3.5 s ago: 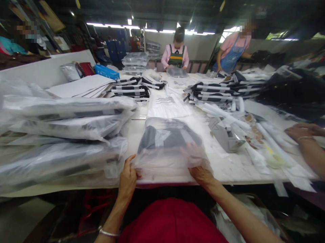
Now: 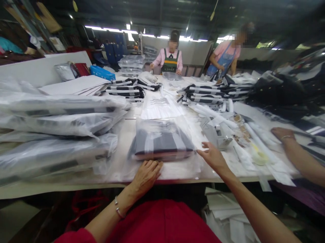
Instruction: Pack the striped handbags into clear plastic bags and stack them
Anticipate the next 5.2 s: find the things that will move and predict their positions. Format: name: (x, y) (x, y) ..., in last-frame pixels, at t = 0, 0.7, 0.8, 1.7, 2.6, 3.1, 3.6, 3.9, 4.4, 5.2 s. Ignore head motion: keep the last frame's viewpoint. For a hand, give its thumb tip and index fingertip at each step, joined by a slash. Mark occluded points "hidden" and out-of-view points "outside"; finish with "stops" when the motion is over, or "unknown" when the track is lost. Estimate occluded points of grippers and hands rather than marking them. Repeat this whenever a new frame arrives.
left hand: (159, 171)/(163, 162) (153, 127)/(151, 126) (149, 127)/(147, 126) (181, 179)/(184, 162) (183, 164)/(181, 164) (146, 168)/(147, 169) (128, 165)/(133, 165) (128, 153)/(131, 154) (135, 145)/(136, 149) (179, 163)/(179, 148)
right hand: (195, 147)/(197, 143) (178, 128)/(177, 127) (187, 130)/(187, 129) (198, 160)/(203, 165) (191, 163)/(188, 163) unknown

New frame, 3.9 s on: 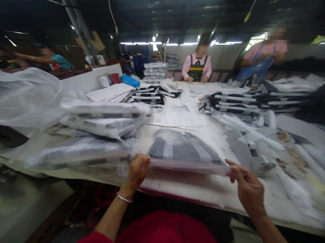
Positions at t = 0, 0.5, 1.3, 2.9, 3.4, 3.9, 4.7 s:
striped handbag in clear plastic bag: (184, 151) (183, 152) (182, 151) (181, 148) (177, 148) (178, 148) (179, 150)
left hand: (148, 160)/(150, 162) (153, 152)/(154, 156) (200, 182)/(201, 164) (200, 175)/(200, 161) (199, 177)/(200, 162) (200, 175)/(200, 161) (199, 178)/(199, 161)
right hand: (232, 168)/(230, 169) (219, 160)/(220, 165) (219, 162)/(221, 168) (242, 169)/(243, 174) (196, 161)/(194, 155) unknown

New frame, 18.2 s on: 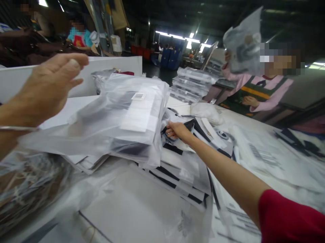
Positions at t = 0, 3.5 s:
right hand: (168, 122)/(166, 127) outside

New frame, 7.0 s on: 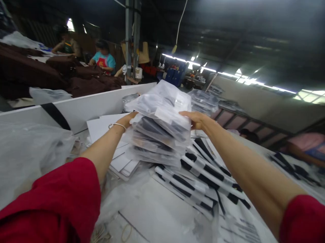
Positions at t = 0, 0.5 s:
dark handbag in frosted plastic bag: (160, 110) (158, 104)
right hand: (179, 112)/(182, 114) (175, 110)/(183, 105)

